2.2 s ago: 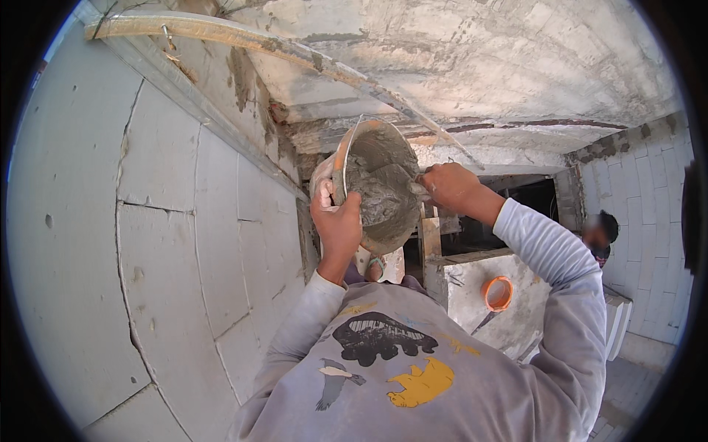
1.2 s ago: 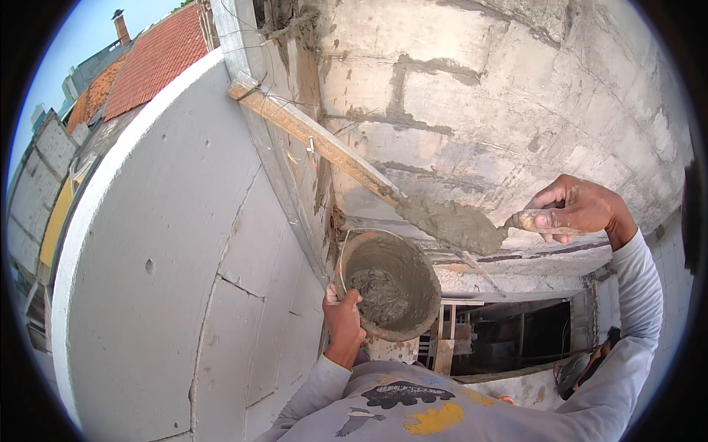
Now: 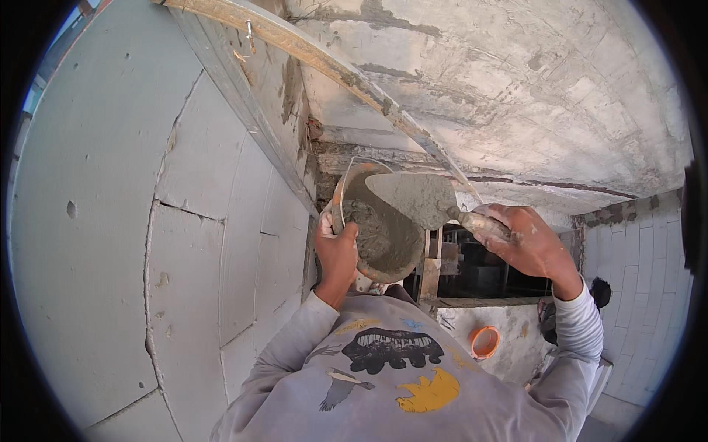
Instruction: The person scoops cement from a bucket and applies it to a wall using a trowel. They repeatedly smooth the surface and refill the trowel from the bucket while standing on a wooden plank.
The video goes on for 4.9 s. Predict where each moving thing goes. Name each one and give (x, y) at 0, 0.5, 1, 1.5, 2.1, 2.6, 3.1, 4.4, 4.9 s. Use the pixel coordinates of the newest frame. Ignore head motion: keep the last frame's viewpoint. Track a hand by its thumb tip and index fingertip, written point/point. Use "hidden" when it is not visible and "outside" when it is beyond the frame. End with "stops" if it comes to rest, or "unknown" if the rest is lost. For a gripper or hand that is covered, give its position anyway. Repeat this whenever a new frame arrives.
cement-coated bucket: (376, 223) (406, 235) (388, 216) (353, 196) (337, 218) (379, 238) (398, 250) (351, 203) (344, 218)
wooden-handled trowel: (440, 208) (423, 252) (415, 237) (468, 9) (455, 160) (438, 231) (433, 220) outside (436, 99)
left hand: (354, 226)/(347, 209) (392, 242)/(387, 241) (351, 226)/(340, 211) (316, 208)/(305, 199) (311, 230)/(301, 221) (361, 241)/(355, 223) (387, 255)/(384, 253) (319, 216)/(307, 209) (317, 229)/(307, 219)
right hand: (485, 231)/(482, 203) (440, 264)/(440, 247) (448, 257)/(443, 242) outside/(518, 21) unknown

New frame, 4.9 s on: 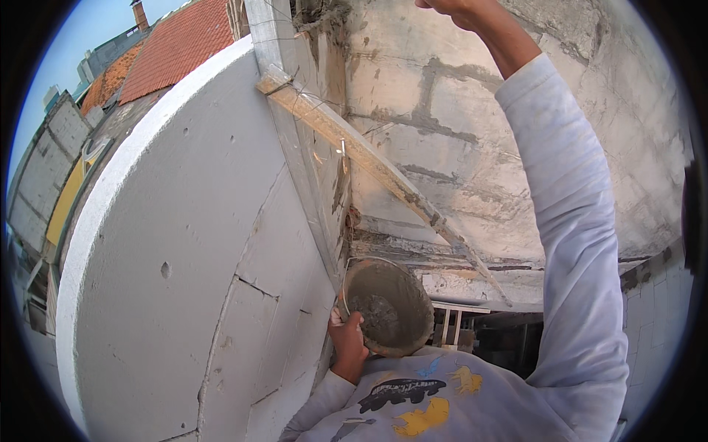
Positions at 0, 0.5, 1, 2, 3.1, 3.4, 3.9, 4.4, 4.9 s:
cement-coated bucket: (385, 307) (428, 327) (441, 327) (411, 300) (405, 316) (440, 324) (438, 330) (441, 321) (413, 300)
wooden-handled trowel: (481, 220) (464, 318) (467, 312) (515, 221) (487, 291) (444, 327) (454, 331) (443, 335) (462, 310)
left hand: (360, 314)/(352, 304) (414, 328)/(412, 312) (430, 336)/(428, 333) (376, 307)/(367, 300) (382, 318)/(376, 309) (423, 325)/(422, 314) (426, 331)/(424, 322) (428, 327)/(421, 326) (376, 305)/(370, 292)
right hand: outside (487, 341)/(491, 322) (474, 332)/(476, 318) (565, 227)/(553, 242) (527, 310)/(523, 284) (461, 352)/(459, 337) (477, 343)/(468, 328) (460, 347)/(461, 332) (497, 322)/(495, 334)

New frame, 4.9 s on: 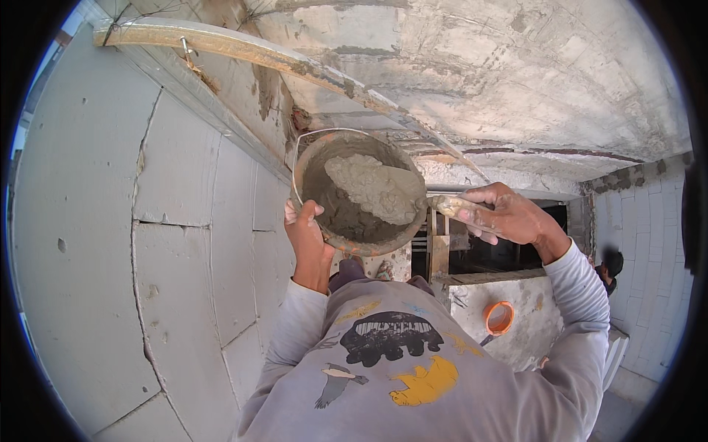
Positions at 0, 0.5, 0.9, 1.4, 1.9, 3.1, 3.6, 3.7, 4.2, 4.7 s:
cement-coated bucket: (360, 192) (334, 194) (320, 201) (344, 203) (348, 216) (340, 183) (323, 192) (328, 197) (337, 231) (381, 225)
wooden-handled trowel: (412, 197) hidden hidden (404, 178) (373, 186) (378, 215) hidden hidden outside (389, 226)
left hand: (317, 207)/(307, 193) (303, 207)/(292, 204) (295, 217)/(286, 211) (326, 196)/(312, 186) (333, 214)/(320, 204) (296, 205)/(282, 190) (286, 213)/(273, 205) (290, 217)/(278, 210) (305, 248)/(295, 244) (349, 236)/(339, 218)

